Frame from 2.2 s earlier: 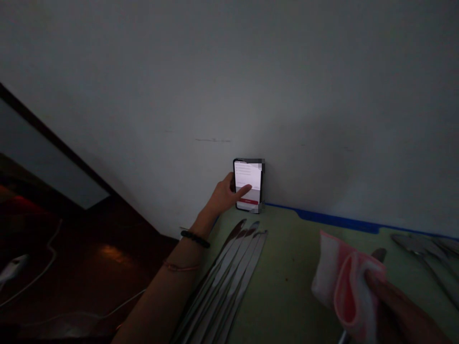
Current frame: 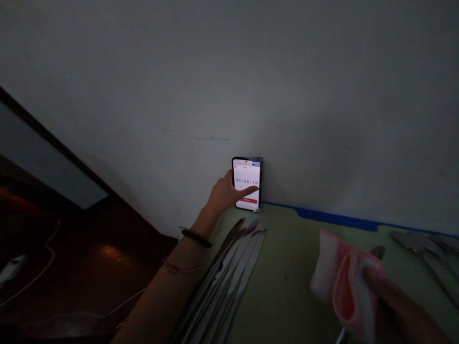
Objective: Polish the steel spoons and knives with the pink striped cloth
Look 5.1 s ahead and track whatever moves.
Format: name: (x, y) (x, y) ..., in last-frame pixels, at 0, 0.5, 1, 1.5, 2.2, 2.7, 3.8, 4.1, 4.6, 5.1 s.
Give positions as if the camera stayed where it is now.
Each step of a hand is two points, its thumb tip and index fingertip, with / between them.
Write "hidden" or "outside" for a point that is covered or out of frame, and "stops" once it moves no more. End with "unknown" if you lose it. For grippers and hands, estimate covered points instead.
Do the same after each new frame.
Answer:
pink and white striped cloth: (347, 282) (345, 281) (338, 274) (371, 257) (354, 265) (382, 245) (380, 248) (354, 271) (370, 269) (386, 267)
steel table knife: (356, 304) (354, 302) (340, 323) (378, 310) (358, 301) (377, 304) (377, 306) (366, 303) (370, 300) (361, 297)
left hand: (253, 189)/(242, 174) (255, 194)/(242, 180) (250, 189)/(244, 185) outside (354, 341)/(348, 338) outside outside (369, 341)/(363, 339) (337, 341)/(345, 317) (343, 333)/(330, 333)
right hand: (364, 272)/(347, 271) (363, 270)/(344, 266) (361, 267)/(343, 263) (399, 252)/(373, 239) (393, 267)/(353, 256) (415, 243)/(386, 234) (411, 249)/(381, 242) (383, 265)/(358, 267) unknown

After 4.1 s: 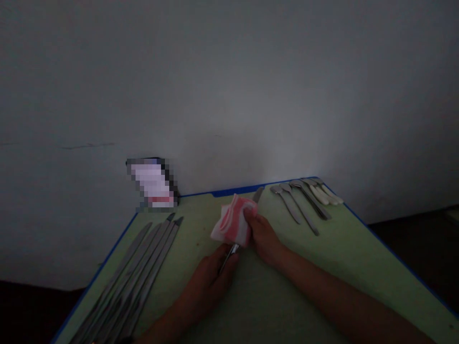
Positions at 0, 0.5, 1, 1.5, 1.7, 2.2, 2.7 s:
pink and white striped cloth: (234, 221) (244, 216) (253, 211) (262, 207) (246, 217) (236, 224) (242, 222)
steel table knife: (240, 236) (252, 235) (248, 236) (256, 242) (247, 244) (243, 241) (246, 240)
left hand: (237, 256)/(241, 258) (231, 270)/(240, 253) (233, 263)/(232, 269) (242, 278)/(235, 289) (240, 268)/(234, 284) (241, 274)/(240, 282) (237, 278)/(235, 284)

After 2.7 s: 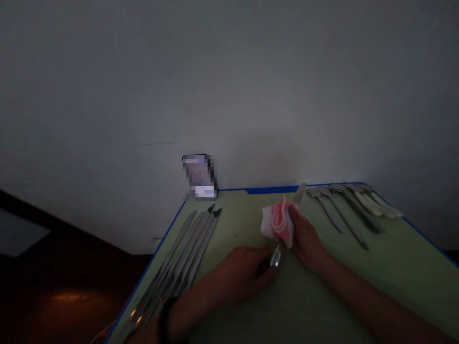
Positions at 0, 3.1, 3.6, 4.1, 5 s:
pink and white striped cloth: (279, 220) (288, 242) stops
steel table knife: (283, 238) (298, 230) stops
left hand: (275, 273)/(272, 278) (193, 169)/(197, 179) (208, 180)/(198, 175) (209, 180)/(197, 176) (211, 184)/(197, 176)
right hand: (292, 207)/(278, 213) (294, 227)/(295, 229) (293, 229)/(292, 230) (289, 226)/(288, 228) unknown

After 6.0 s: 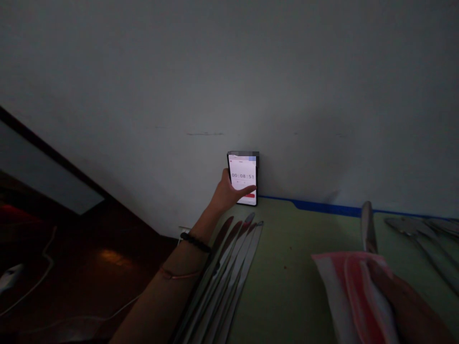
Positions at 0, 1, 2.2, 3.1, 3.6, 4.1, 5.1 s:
pink and white striped cloth: (360, 287) (370, 269) (376, 217) (436, 229) (358, 243) (377, 229) (339, 243)
steel table knife: (374, 282) (375, 285) (359, 257) (376, 270) (356, 267) (363, 270) (351, 264)
left hand: (254, 188)/(238, 174) (306, 259)/(299, 259) (340, 289)/(342, 286) (352, 301)/(354, 280) (341, 295)/(342, 317) (346, 301)/(343, 308) (368, 320)/(343, 316)

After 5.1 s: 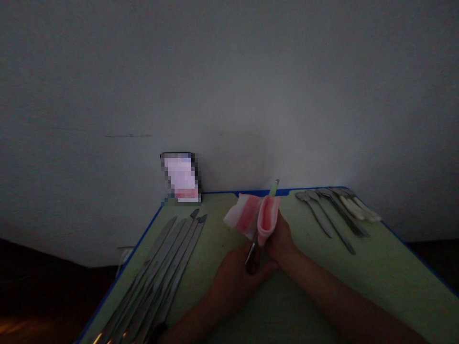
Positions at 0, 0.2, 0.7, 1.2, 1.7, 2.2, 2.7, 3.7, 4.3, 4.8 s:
pink and white striped cloth: (255, 216) (240, 212) (273, 187) (244, 217) (263, 200) (243, 223) (241, 233) (240, 234) (242, 223) (246, 200)
steel table knife: (263, 228) (253, 218) (271, 222) (259, 225) (268, 227) (265, 217) (263, 221) (256, 225) stops
left hand: (272, 262)/(260, 267) (251, 234)/(251, 262) (258, 243)/(255, 281) unknown
right hand: (274, 201)/(259, 213) (257, 206)/(247, 211) (290, 179)/(277, 184) (261, 208)/(250, 227) (279, 194)/(264, 206) (255, 218)/(248, 228) (258, 226)/(245, 240) (253, 226)/(247, 243) (253, 212)/(246, 227) unknown

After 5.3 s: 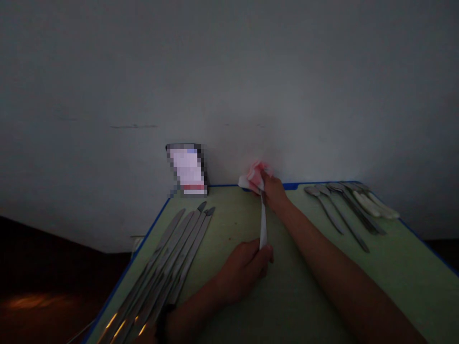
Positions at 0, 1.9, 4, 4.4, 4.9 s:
pink and white striped cloth: (256, 178) (285, 202) (296, 189) (289, 197) (281, 206)
steel table knife: (263, 218) (282, 239) (294, 233) (297, 227) (290, 222)
left hand: (270, 247)/(267, 270) (273, 268)/(268, 272) (284, 282)/(265, 302) (283, 273)/(280, 300) (272, 252)/(272, 275)
right hand: (262, 172)/(256, 179) (301, 193)/(288, 198) (308, 184)/(295, 190) unknown

